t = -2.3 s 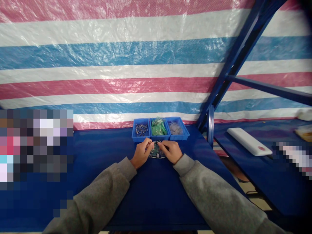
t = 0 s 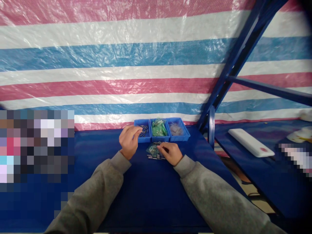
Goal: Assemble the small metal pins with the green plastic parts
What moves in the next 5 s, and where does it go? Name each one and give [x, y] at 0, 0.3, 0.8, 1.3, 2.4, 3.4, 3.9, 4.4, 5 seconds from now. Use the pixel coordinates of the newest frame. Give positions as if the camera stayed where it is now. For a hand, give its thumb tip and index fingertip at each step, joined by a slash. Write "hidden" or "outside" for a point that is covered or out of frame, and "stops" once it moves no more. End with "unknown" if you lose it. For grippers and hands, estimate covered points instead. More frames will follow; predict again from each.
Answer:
small metal pin: hidden hidden hidden hidden [155, 144] [150, 137] [151, 139] [155, 143] [156, 143]
short loose metal pin: hidden hidden hidden hidden [158, 164] [155, 156] [156, 156] hidden hidden
left hand: [140, 131]/[142, 129] [146, 133]/[149, 128] [156, 149]/[152, 147] [154, 146]/[155, 146] [153, 145]/[155, 143] [148, 140]/[149, 141] [149, 141]/[150, 144] [153, 144]/[153, 145] [154, 146]/[154, 147]
right hand: [158, 147]/[160, 152] [157, 150]/[159, 152] [162, 146]/[161, 146] [162, 145]/[160, 142] [160, 144]/[159, 144] [156, 158]/[158, 156] [155, 158]/[159, 155] [161, 143]/[159, 142] [160, 145]/[158, 146]

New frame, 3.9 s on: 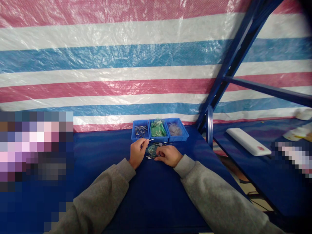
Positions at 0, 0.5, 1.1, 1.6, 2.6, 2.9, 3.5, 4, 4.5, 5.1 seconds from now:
small metal pin: [151, 140] [155, 143] [155, 144] [155, 146] [154, 144] [154, 145] [154, 145] [155, 144] [155, 146] [156, 140]
left hand: [148, 141]/[149, 145] [152, 145]/[153, 146] [154, 147]/[154, 147] [153, 148]/[151, 152] [153, 146]/[152, 145] [154, 148]/[152, 145] [151, 145]/[149, 153] [152, 146]/[152, 152] [154, 147]/[154, 147] [152, 145]/[154, 142]
right hand: [155, 159]/[158, 156] [160, 144]/[158, 142] [159, 146]/[158, 147] [159, 147]/[157, 147] [160, 145]/[158, 145] [157, 149]/[155, 150] [158, 148]/[156, 149] [159, 147]/[157, 147] [160, 145]/[159, 150] [163, 141]/[162, 145]

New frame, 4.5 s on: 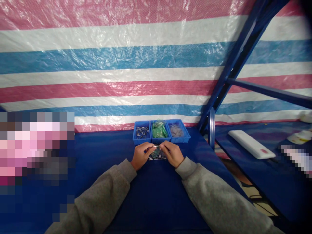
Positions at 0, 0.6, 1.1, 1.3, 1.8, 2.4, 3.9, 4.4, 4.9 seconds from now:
left hand: [155, 148]/[156, 148] [153, 146]/[155, 143] [152, 146]/[155, 145] [155, 147]/[156, 146] [153, 146]/[151, 155] [153, 146]/[154, 148] [153, 145]/[151, 153] [154, 147]/[156, 148] [153, 146]/[151, 156]

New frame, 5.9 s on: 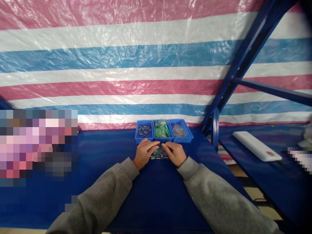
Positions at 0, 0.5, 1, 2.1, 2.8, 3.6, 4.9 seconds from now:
left hand: [158, 147]/[159, 144] [155, 145]/[158, 142] [158, 148]/[159, 144] [156, 146]/[156, 147] [156, 147]/[158, 147] [146, 133]/[147, 128] [152, 143]/[156, 145]
right hand: [164, 146]/[164, 151] [164, 145]/[162, 146] [162, 148]/[160, 150] [165, 145]/[166, 152] [162, 147]/[162, 152] [160, 152]/[163, 154] [159, 157]/[160, 157]

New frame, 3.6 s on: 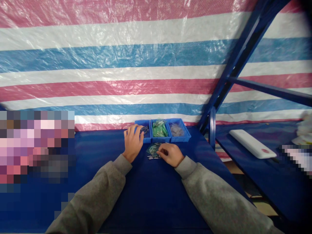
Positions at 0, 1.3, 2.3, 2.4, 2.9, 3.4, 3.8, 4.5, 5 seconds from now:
left hand: [144, 133]/[144, 128] [150, 144]/[154, 145] [156, 147]/[158, 147] [155, 146]/[156, 146] [155, 146]/[156, 146] [154, 146]/[155, 148] [154, 147]/[156, 146] [155, 148]/[155, 148] [153, 146]/[156, 143]
right hand: [158, 152]/[161, 154] [157, 157]/[158, 157] [161, 145]/[160, 145] [161, 145]/[160, 145] [161, 145]/[160, 147] [161, 146]/[159, 148] [160, 146]/[160, 150] [161, 144]/[162, 150] [161, 145]/[160, 146]

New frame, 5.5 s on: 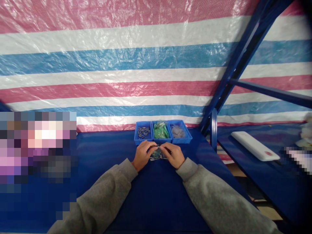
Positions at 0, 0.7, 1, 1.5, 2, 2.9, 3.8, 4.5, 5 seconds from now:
left hand: [156, 148]/[157, 147] [156, 148]/[152, 155] [157, 149]/[155, 151] [156, 148]/[156, 149] [153, 146]/[153, 147] [156, 147]/[156, 148] [157, 148]/[157, 148] [156, 147]/[159, 146] [155, 146]/[157, 143]

